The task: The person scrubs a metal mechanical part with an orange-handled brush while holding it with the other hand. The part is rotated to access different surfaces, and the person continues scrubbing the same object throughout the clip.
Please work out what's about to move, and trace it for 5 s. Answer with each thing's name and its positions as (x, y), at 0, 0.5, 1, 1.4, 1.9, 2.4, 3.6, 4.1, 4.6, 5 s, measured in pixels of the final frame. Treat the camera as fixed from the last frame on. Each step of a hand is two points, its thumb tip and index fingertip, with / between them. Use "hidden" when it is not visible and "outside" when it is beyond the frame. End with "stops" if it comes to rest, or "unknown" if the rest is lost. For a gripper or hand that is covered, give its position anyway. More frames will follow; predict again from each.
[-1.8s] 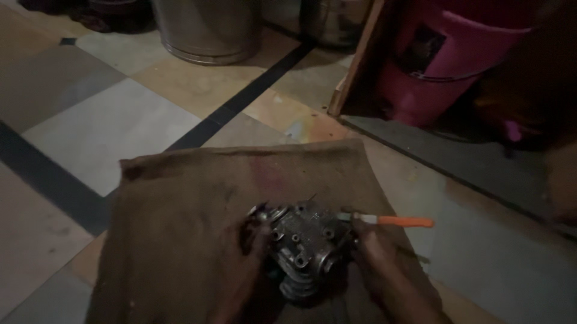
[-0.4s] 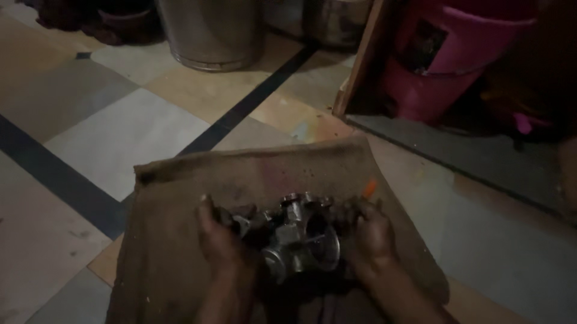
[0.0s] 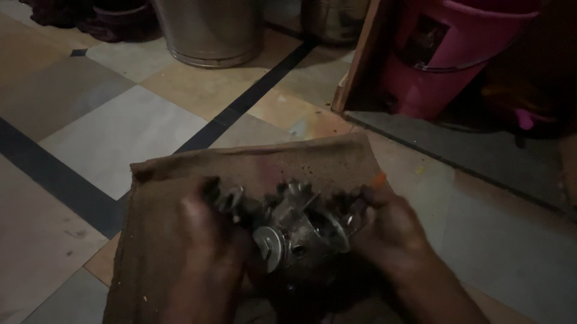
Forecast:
finned metal cylinder head: (296, 234) (294, 219) (297, 225) (291, 228) (296, 223) (294, 226) (293, 226) (307, 225) (273, 229) (269, 244)
orange-handled knife: (375, 185) (371, 171) (363, 166) (401, 185) (365, 240) (334, 288) (388, 182) (380, 208) (380, 181) (365, 181)
left hand: (210, 170)/(229, 175) (251, 193)/(243, 179) (250, 206)/(239, 200) (235, 187)/(227, 182) (283, 217)/(272, 186) (282, 220)/(270, 188) (270, 251)/(266, 185) (302, 223)/(280, 179) (244, 168)/(233, 181) (254, 184)/(247, 187)
right hand: (366, 182)/(350, 179) (356, 176)/(335, 172) (351, 170)/(328, 171) (348, 201)/(345, 206) (318, 276)/(312, 262) (291, 292)/(291, 282) (381, 178)/(354, 189) (362, 199)/(336, 194) (365, 178)/(342, 211) (323, 199)/(325, 204)

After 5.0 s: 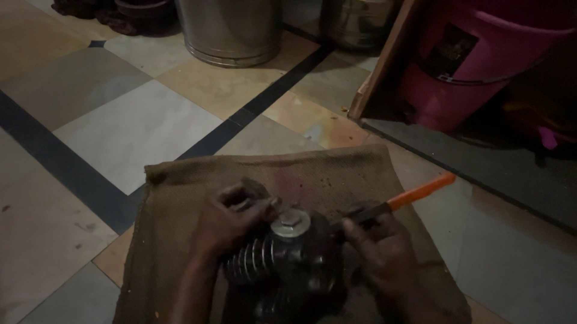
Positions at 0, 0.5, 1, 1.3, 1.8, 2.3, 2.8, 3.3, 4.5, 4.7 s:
orange-handled knife: (395, 203) (383, 218) (402, 215) (366, 213) (363, 212) (367, 248) (383, 241) (369, 214) (412, 208) (403, 207)
right hand: (348, 219)/(349, 224) (330, 226)/(330, 226) (342, 229)/(346, 227) (325, 234)/(329, 229) (324, 231)/(328, 224) (317, 254)/(311, 248) (328, 246)/(330, 232) (330, 232)/(334, 227) (346, 217)/(339, 221) (329, 221)/(331, 217)

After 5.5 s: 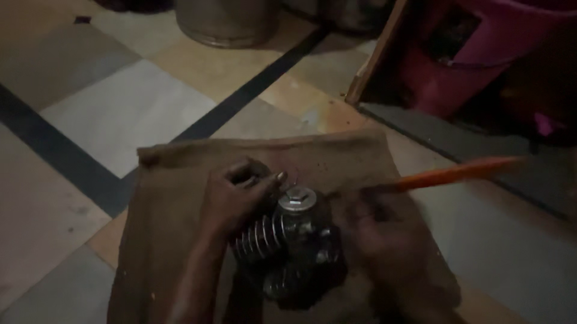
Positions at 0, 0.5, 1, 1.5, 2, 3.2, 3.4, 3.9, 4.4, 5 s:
finned metal cylinder head: (288, 245) (289, 245) (284, 245) (280, 246) (277, 242) (284, 244) (288, 244) (288, 243) (290, 240) (274, 241)
orange-handled knife: (419, 181) (383, 183) (371, 191) (357, 203) (347, 202) (360, 203) (387, 183) (413, 197) (434, 257) (357, 214)
left hand: (273, 181)/(264, 184) (274, 177)/(264, 180) (274, 175)/(267, 178) (278, 179)/(268, 182) (275, 179)/(267, 181) (288, 181)/(279, 184) (286, 182)/(278, 185) (285, 180)/(275, 183) (276, 176)/(270, 179) (274, 176)/(266, 179)
right hand: (348, 196)/(345, 207) (336, 215)/(337, 228) (325, 210)/(320, 214) (315, 214)/(307, 215) (303, 221)/(304, 217) (303, 230)/(298, 218) (327, 213)/(323, 208) (355, 211)/(349, 206) (339, 222)/(339, 209) (318, 217)/(321, 205)

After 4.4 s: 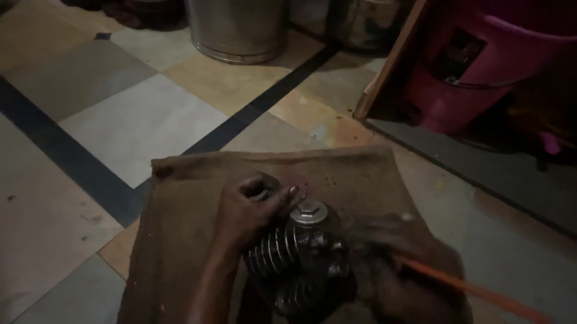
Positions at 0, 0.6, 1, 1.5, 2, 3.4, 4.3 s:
finned metal cylinder head: (299, 257) (284, 257) (295, 259) (301, 262) (301, 263) (294, 267) (293, 259)
orange-handled knife: (442, 277) (365, 233) (436, 207) (424, 202) (397, 211) (400, 216) (421, 191)
right hand: (348, 240)/(348, 228) (327, 235)/(330, 223) (368, 209)/(364, 208) (358, 224)/(359, 231) (347, 241)/(357, 240) (351, 244)/(349, 242) (355, 213)/(347, 218)

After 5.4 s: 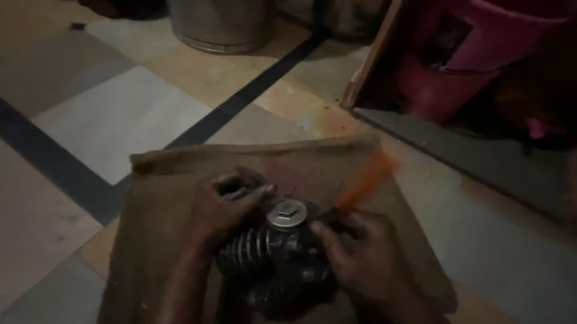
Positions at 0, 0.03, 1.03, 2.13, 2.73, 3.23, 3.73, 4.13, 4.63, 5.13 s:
finned metal cylinder head: (278, 254) (277, 256) (280, 252) (287, 247) (283, 242) (298, 240) (299, 243) (299, 244) (289, 239) (292, 238)
orange-handled knife: (356, 191) (382, 195) (354, 230) (367, 287) (337, 286) (446, 216) (358, 242) (357, 235) (374, 244) (414, 243)
left hand: (273, 185)/(269, 184) (273, 185)/(270, 184) (276, 185)/(272, 185) (279, 176)/(267, 182) (268, 173)/(260, 181) (279, 171)/(268, 184) (294, 171)/(283, 179) (293, 174)/(283, 184) (266, 166)/(258, 184) (272, 170)/(261, 181)
right hand: (325, 220)/(333, 217) (327, 219)/(335, 212) (309, 241)/(306, 232) (314, 256)/(316, 248) (294, 254)/(298, 249) (364, 234)/(364, 195) (314, 229)/(315, 215) (315, 230)/(321, 226) (317, 236)/(318, 227) (364, 236)/(363, 210)

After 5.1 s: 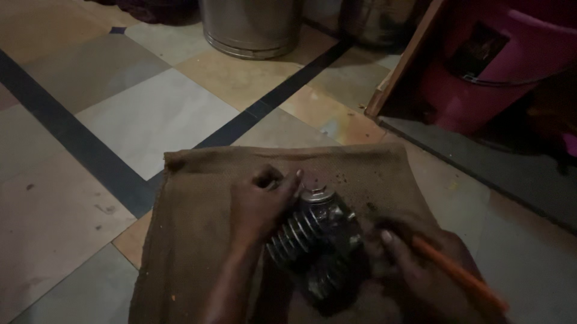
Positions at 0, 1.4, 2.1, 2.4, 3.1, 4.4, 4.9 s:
orange-handled knife: (437, 257) hidden (482, 234) (396, 215) (415, 230) (409, 219) (408, 219)
left hand: (298, 176)/(286, 186) (308, 180)/(294, 189) (298, 182)/(289, 198) stops
right hand: (385, 246)/(384, 221) (348, 273)/(340, 238) (448, 214)/(426, 185) (374, 219)/(363, 216) (351, 220)/(353, 214) (344, 220)/(348, 214) (352, 222)/(358, 218)

